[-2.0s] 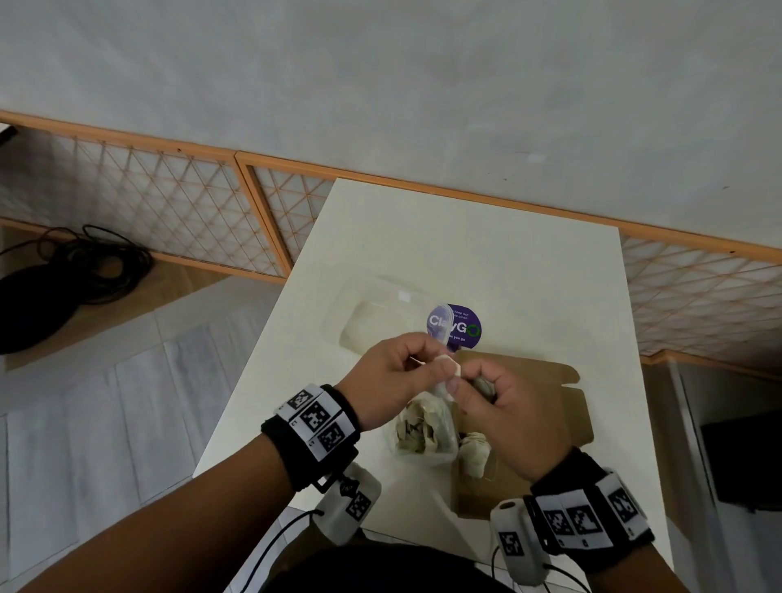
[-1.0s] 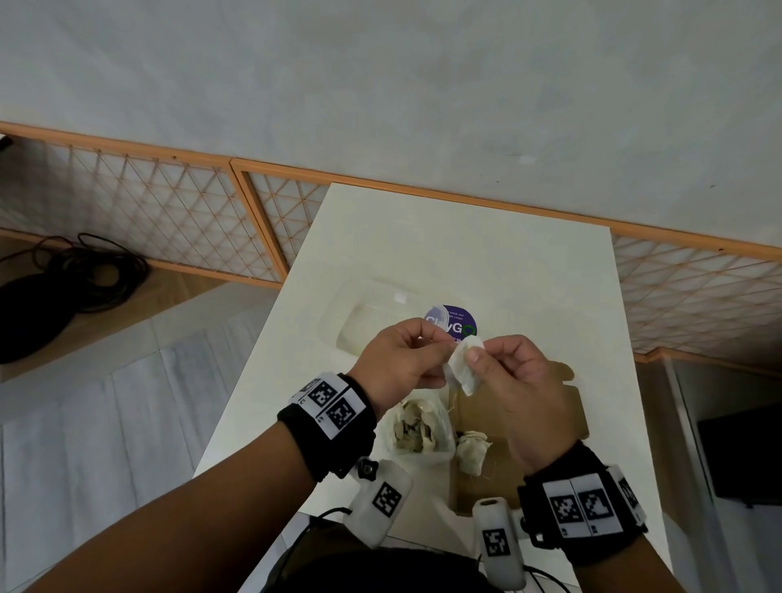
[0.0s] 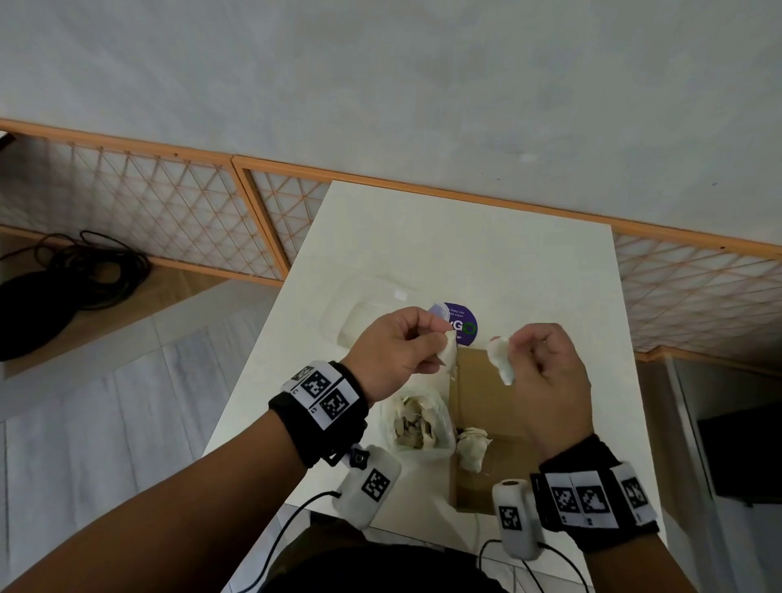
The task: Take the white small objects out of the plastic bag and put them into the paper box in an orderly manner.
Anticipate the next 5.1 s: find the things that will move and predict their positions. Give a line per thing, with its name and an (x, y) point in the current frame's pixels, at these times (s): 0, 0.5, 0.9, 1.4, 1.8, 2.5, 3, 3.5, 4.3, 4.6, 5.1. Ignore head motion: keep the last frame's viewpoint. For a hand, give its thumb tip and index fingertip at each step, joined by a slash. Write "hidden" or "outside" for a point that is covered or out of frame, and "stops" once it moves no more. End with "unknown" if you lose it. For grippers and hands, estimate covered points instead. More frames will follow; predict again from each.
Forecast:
white tea bag: (500, 358) (471, 376) (480, 368) (470, 396) (463, 385) (476, 371) (511, 428) (471, 480) (475, 461) stops
white tea bag: (447, 352) (449, 356) (462, 348) (455, 362) (447, 352) (470, 362) (515, 416) (468, 475) hidden hidden hidden
white tea bag: hidden hidden hidden hidden hidden hidden hidden hidden (442, 428) (435, 403) (406, 382)
left hand: (440, 338)/(447, 335) (441, 334)/(456, 333) (453, 358)/(450, 347) (437, 321)/(429, 310) (441, 330)/(442, 331) (466, 337)/(468, 341) (507, 407)/(503, 406) (422, 423)/(419, 423) (443, 428)/(432, 424) (428, 406)/(431, 397) (407, 365)/(403, 373)
right hand: (515, 345)/(512, 344) (461, 356)/(455, 363) (474, 355)/(473, 367) (467, 368)/(463, 382) (467, 363)/(454, 353) (486, 352)/(493, 314) (519, 414)/(513, 421) (472, 475)/(486, 489) (477, 436)/(482, 426) (444, 408)/(437, 404) (440, 406)/(447, 408)

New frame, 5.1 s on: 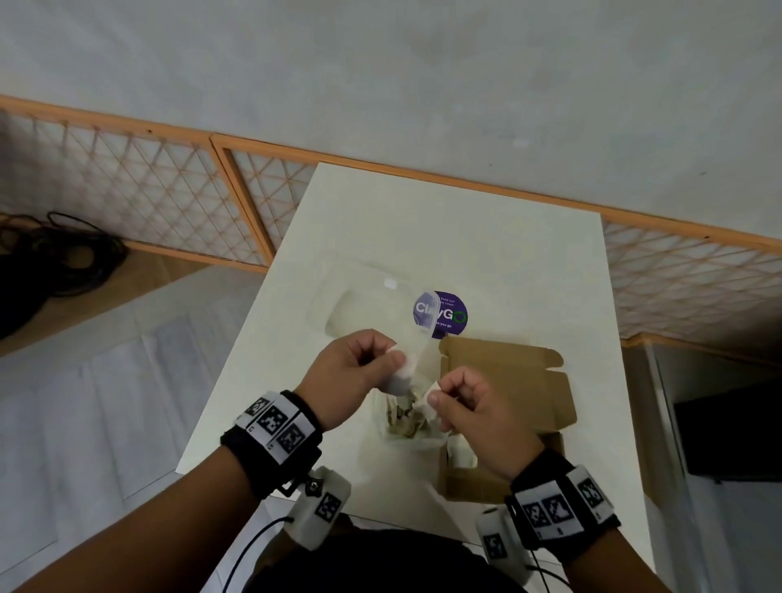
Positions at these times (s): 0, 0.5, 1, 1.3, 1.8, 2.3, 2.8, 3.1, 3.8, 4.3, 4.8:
white tea bag: (397, 374) (416, 365) (425, 363) (428, 350) (414, 348) (430, 381) (424, 367) (413, 365) (344, 397) (354, 396) (435, 402)
white tea bag: hidden hidden hidden hidden hidden hidden hidden hidden hidden (419, 390) (459, 361)
left hand: (398, 357)/(394, 365) (414, 352)/(423, 353) (424, 350)/(417, 336) (429, 346)/(432, 347) (407, 330)/(402, 309) (435, 363)/(443, 362) (416, 347)/(417, 359) (414, 356)/(406, 366) (347, 378)/(348, 373) (358, 391)/(360, 388) (441, 381)/(442, 376)
right hand: (432, 398)/(438, 400) (460, 351)/(447, 330) (446, 352)/(442, 354) (450, 358)/(444, 344) (467, 350)/(462, 321) (458, 357)/(450, 317) (420, 382)/(439, 332) (415, 380)/(420, 338) (390, 394)/(399, 396) (433, 395)/(436, 400) (480, 379)/(478, 384)

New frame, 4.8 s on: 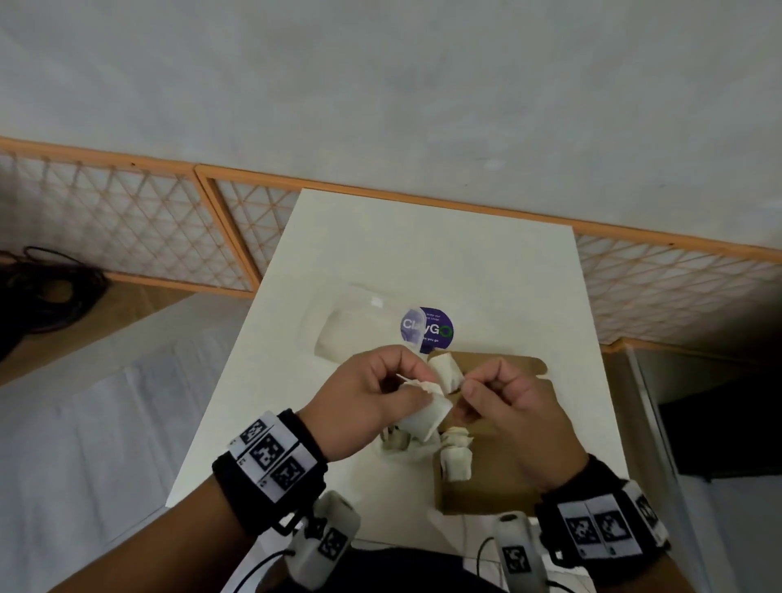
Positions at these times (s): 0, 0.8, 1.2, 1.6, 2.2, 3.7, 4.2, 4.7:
white tea bag: (424, 412) (431, 390) (412, 386) (410, 408) (411, 388) (490, 449) (483, 439) (480, 441)
white tea bag: (446, 372) (440, 380) (446, 372) (456, 352) (420, 372) (482, 442) (479, 436) hidden
left hand: (429, 392)/(430, 387) (410, 373)/(431, 373) (403, 368)/(414, 366) (403, 387)/(410, 381) (411, 366)/(412, 357) (388, 438)/(389, 436) (375, 427)/(381, 418) (377, 435)/(378, 412)
right hand: (467, 389)/(464, 394) (442, 386)/(440, 390) (463, 376)/(457, 379) (465, 346)/(464, 351) (430, 361)/(423, 357) (485, 448)/(491, 457) (479, 437)/(480, 433) (407, 416)/(404, 418)

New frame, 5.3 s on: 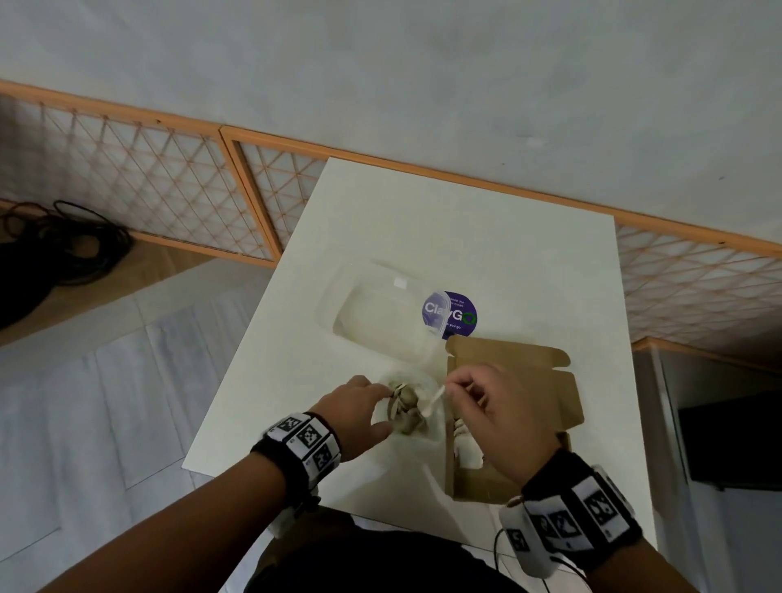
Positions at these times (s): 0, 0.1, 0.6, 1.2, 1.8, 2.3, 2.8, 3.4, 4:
white tea bag: (436, 396) (455, 403) (464, 374) (474, 383) (444, 358) (444, 404) (441, 373) (366, 379) (343, 383)
left hand: (397, 420)/(394, 385) (410, 420)/(403, 372) (467, 376)/(480, 368) (475, 382)/(461, 390) (449, 354)/(426, 373) (463, 373)/(481, 360) (466, 373)/(464, 375) (384, 343)/(377, 350) (361, 349)/(356, 363)
right hand: (451, 384)/(445, 391) (457, 384)/(453, 390) (497, 370)/(488, 386) (499, 376)/(492, 392) (519, 365)/(533, 368) (517, 341)/(530, 353) (504, 338)/(512, 338) (407, 400)/(410, 405) (411, 392)/(414, 395)

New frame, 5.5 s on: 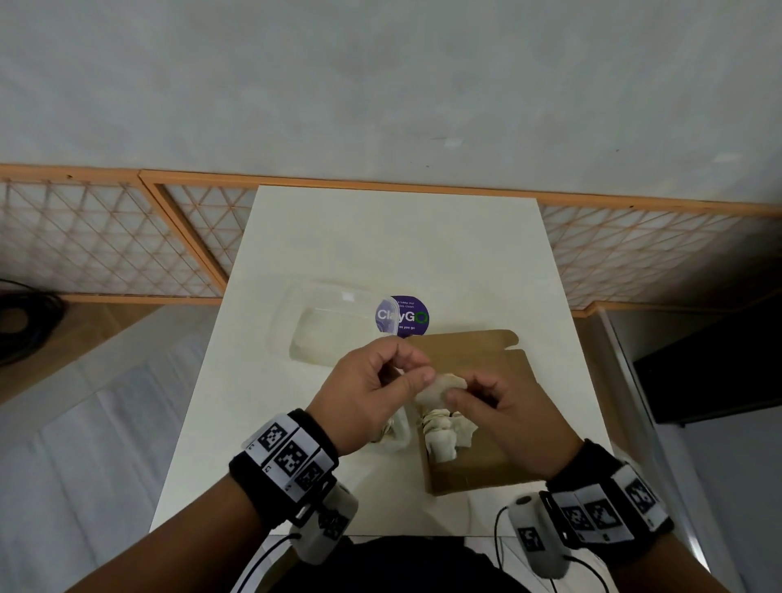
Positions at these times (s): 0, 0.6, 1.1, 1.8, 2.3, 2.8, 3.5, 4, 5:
white tea bag: (440, 391) (443, 456) (442, 451) (437, 455) stops
white tea bag: hidden hidden hidden (372, 409) (363, 390) (389, 375) (373, 394) (390, 397) (298, 410)
left hand: (425, 373)/(424, 368) (368, 427)/(364, 430) (381, 419)/(370, 415) (367, 401)/(356, 404) (349, 378)/(354, 394) (363, 404)/(368, 402) (373, 390)/(371, 383) (383, 389)/(383, 391) (291, 389)/(290, 394)
right hand: (448, 390)/(441, 395) (444, 455)/(455, 466) (448, 452)/(448, 429) (401, 419)/(398, 402) (379, 379)/(374, 395) (404, 355)/(401, 378) (393, 377)/(396, 389) (407, 344)/(390, 347) (374, 417)/(381, 417)

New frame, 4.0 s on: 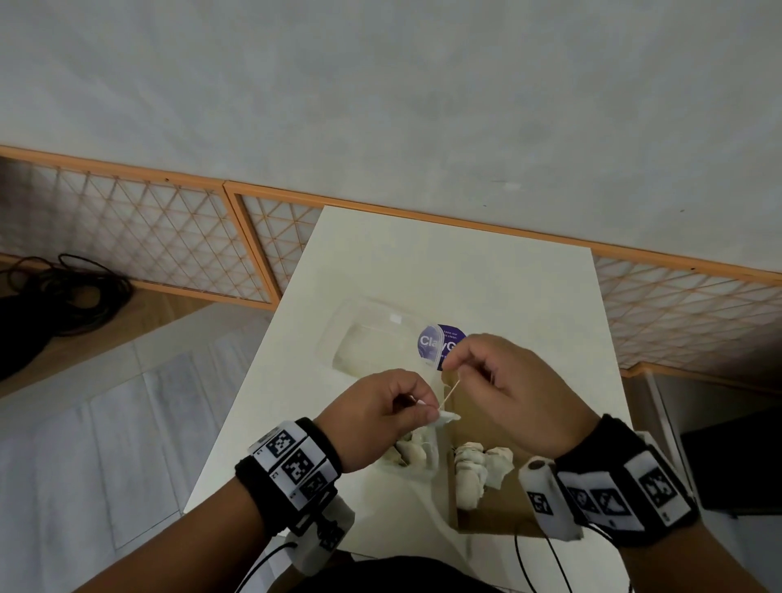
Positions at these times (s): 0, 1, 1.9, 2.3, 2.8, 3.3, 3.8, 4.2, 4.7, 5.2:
white tea bag: (440, 418) (353, 415) (423, 416) (422, 418) (430, 401) (438, 412) (445, 402) (429, 387) (382, 388) (382, 399)
left hand: (433, 410)/(433, 411) (349, 394)/(348, 399) (424, 396)/(429, 401) (419, 394)/(423, 402) (429, 393)/(438, 394) (440, 396)/(446, 382) (439, 380)/(440, 386) (426, 378)/(430, 353) (383, 372)/(388, 371) (380, 384)/(386, 384)
right hand: (464, 369)/(447, 370) (408, 440)/(415, 441) (453, 384)/(443, 388) (456, 391)/(458, 404) (450, 388)/(453, 408) (467, 390)/(469, 398) (456, 367)/(450, 388) (455, 385)/(437, 392) (421, 428)/(408, 425) (421, 435)/(421, 441)

